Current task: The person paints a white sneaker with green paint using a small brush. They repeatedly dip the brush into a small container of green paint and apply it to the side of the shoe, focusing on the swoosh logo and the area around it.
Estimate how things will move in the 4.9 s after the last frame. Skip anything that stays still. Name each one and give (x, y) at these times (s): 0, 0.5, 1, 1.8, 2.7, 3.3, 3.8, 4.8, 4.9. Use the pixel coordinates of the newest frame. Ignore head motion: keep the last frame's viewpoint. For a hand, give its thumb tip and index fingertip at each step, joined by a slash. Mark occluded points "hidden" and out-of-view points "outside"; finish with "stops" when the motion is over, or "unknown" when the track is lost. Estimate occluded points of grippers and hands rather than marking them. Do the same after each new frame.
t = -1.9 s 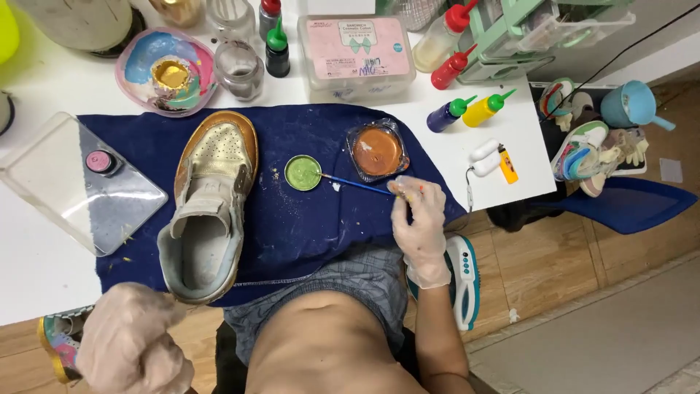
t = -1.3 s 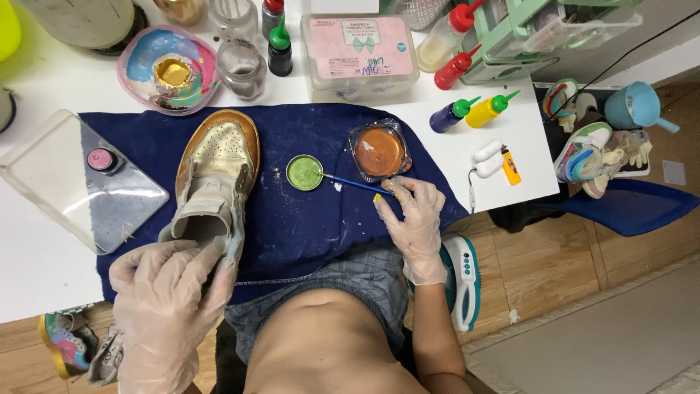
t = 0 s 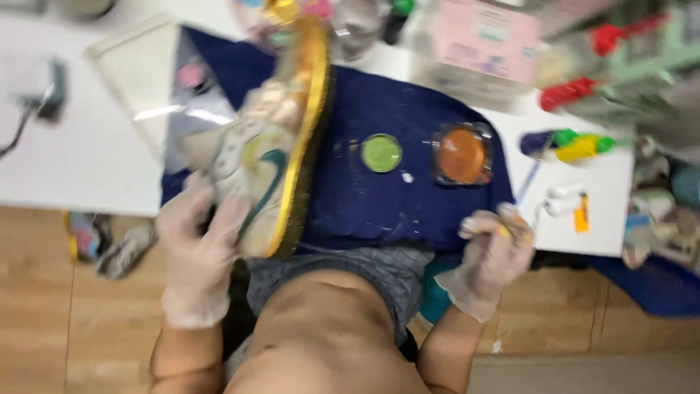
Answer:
white and gold sneaker: (273, 148) (292, 160) (243, 156) (211, 216) (246, 190) (270, 159) (280, 155) (313, 149) (315, 149)
small blue paintbrush: (522, 194) (504, 208) (489, 183) (475, 195) (448, 211) (448, 193) (445, 195) (415, 200) (419, 203)
left hand: (241, 195)/(223, 226) (258, 219)/(260, 215) (226, 242)/(216, 261) (161, 240)/(154, 241) (234, 239)/(233, 240) (262, 213)/(264, 237) (280, 232)/(282, 249) (289, 221)/(291, 226) (289, 219)/(291, 226)
right hand: (498, 226)/(511, 204) (520, 242)/(526, 233) (532, 221)/(518, 193) (497, 211)/(488, 198) (471, 221)/(457, 217) (467, 199)/(454, 194) (459, 199)/(447, 196) (407, 189)/(403, 189) (407, 189)/(402, 190)

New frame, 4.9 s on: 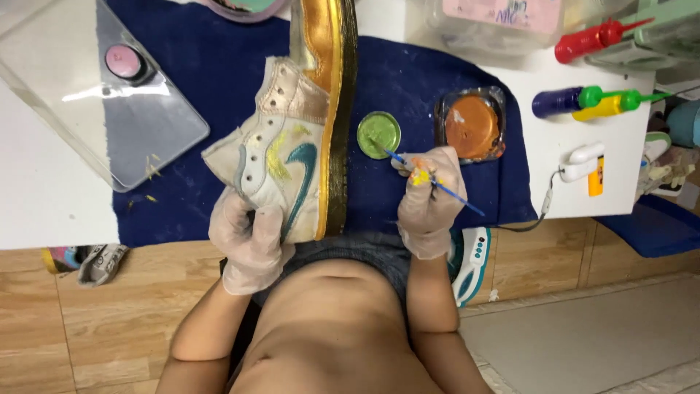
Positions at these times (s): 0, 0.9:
white and gold sneaker: (304, 115) (295, 127)
small blue paintbrush: (428, 178) (463, 172)
left hand: (277, 198)/(279, 205) (273, 209)/(267, 197)
right hand: (415, 164)/(407, 163) (465, 172)/(461, 159)

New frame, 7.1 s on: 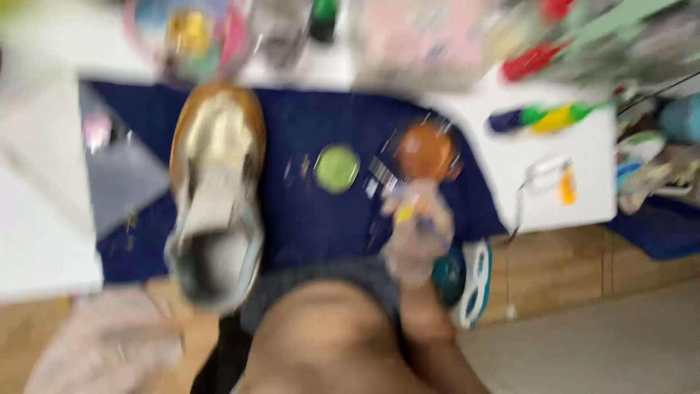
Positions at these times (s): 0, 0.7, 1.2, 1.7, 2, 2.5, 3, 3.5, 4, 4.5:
white and gold sneaker: (217, 195) (217, 195) (209, 198) (208, 221) (244, 211) (233, 196) (250, 194) (258, 190) (274, 184) (280, 186)
small blue paintbrush: (413, 208) (398, 236) (399, 236) (402, 233) (405, 231) (403, 228) (372, 224) (368, 221) (375, 280) (338, 286)
left hand: (144, 370)/(132, 342) (261, 279)/(232, 258) (249, 256)/(227, 265) (163, 303)/(159, 274) (201, 278)/(212, 255) (200, 255)/(199, 225) (224, 271)/(211, 234) (232, 266)/(237, 233) (236, 267)/(258, 260) (244, 259)/(257, 229)
right hand: (407, 209)/(401, 203) (365, 214)/(374, 212) (365, 215)/(374, 211) (366, 212)/(373, 207) (371, 209)/(379, 208) (379, 211)/(376, 212) (336, 201)/(346, 203) (337, 199)/(344, 210) (358, 276)/(355, 265) (316, 289)/(315, 274)

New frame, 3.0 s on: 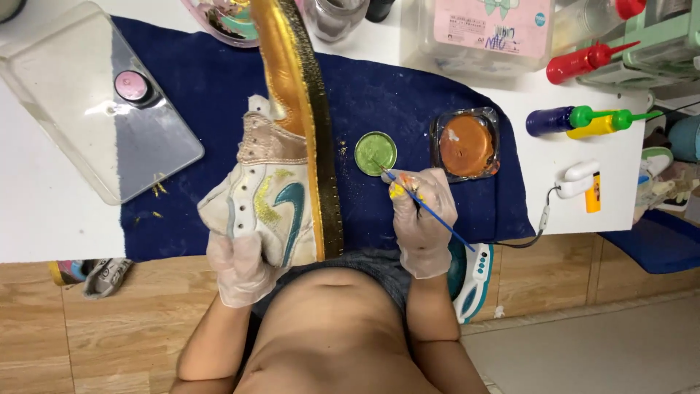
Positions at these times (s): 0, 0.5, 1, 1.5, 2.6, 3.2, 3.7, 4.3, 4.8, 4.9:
white and gold sneaker: (284, 153) (294, 151) (318, 146) (323, 149) (306, 158) (303, 151) (325, 142) (320, 150) stops
small blue paintbrush: (423, 205) (421, 200) (425, 263) (390, 264) (376, 258) (396, 260) (397, 256) (388, 261) (395, 262) (387, 262)
left hand: (251, 231)/(241, 189) (262, 226)/(269, 192) (271, 227)/(292, 224) (279, 221)/(296, 191) (273, 220)/(289, 227) (275, 220)/(279, 196) (290, 222)/(302, 199) (282, 218)/(294, 209) (284, 221)/(294, 213) (283, 227)/(294, 212)
right hand: (387, 174)/(398, 178) (390, 172)/(395, 185) (409, 256)/(403, 244) (365, 263)/(363, 247) (353, 235)/(351, 221) (356, 250)/(362, 240) (359, 254)/(347, 229) (354, 258)/(349, 238) (355, 259)/(345, 240) (348, 258)/(344, 240)

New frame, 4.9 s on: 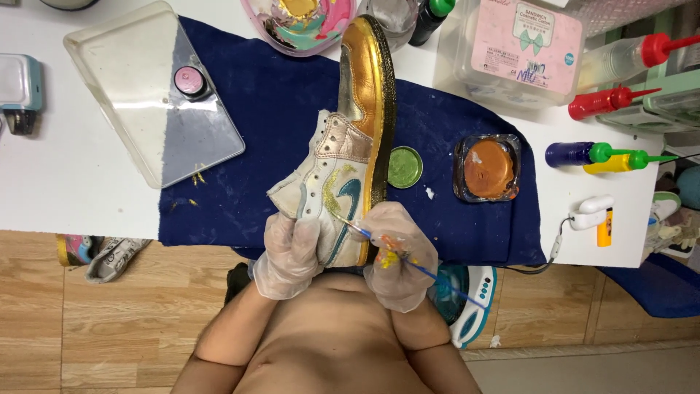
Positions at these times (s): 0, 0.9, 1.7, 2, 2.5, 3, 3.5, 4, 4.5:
white and gold sneaker: (346, 150) (347, 152) (349, 153) (348, 153) (350, 154) (348, 155) (348, 153) (344, 154) (331, 158)
small blue paintbrush: (411, 262) (422, 260) (421, 261) (417, 263) (411, 265) (410, 269) (373, 271) (403, 271) (425, 258)
left hand: (309, 222)/(319, 209) (314, 226)/(321, 195) (315, 226)/(320, 193) (314, 228)/(322, 197) (317, 229)/(324, 198) (317, 228)/(320, 196) (316, 229)/(321, 195) (316, 229)/(319, 193) (295, 220)/(303, 195)
right hand: (376, 254)/(371, 238) (374, 261)/(371, 238) (382, 252)/(378, 237) (386, 259)/(379, 241) (374, 269)/(380, 245) (375, 267)/(373, 251) (355, 268)/(350, 252) (371, 270)/(364, 249) (405, 246)/(380, 227)

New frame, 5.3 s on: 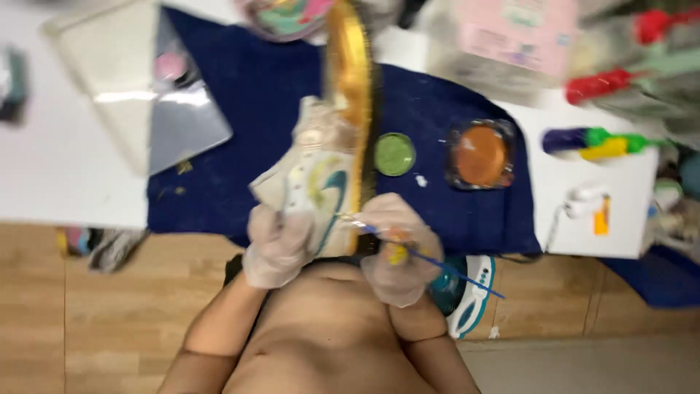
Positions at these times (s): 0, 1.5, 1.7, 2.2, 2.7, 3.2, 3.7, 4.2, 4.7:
white and gold sneaker: (330, 148) (303, 154) (301, 152) (300, 149) (297, 149) (300, 153) (314, 154) stops
small blue paintbrush: (422, 256) (389, 242) (397, 247) (397, 247) (392, 250) (389, 250) (390, 255) (388, 251) (393, 252)
left hand: (298, 220)/(300, 193) (280, 220)/(276, 208) (275, 219)/(276, 187) (274, 216)/(271, 184) (272, 216)/(271, 185) (278, 221)/(275, 183) (290, 222)/(297, 204) (292, 226)/(301, 203) (295, 228)/(301, 202)
right hand: (376, 254)/(360, 238) (361, 236)/(349, 221) (368, 237)/(350, 222) (350, 236)/(355, 226) (351, 238)/(353, 230) (365, 243)/(345, 229) (348, 238)/(336, 226) (357, 235)/(344, 228) (364, 250)/(350, 237)

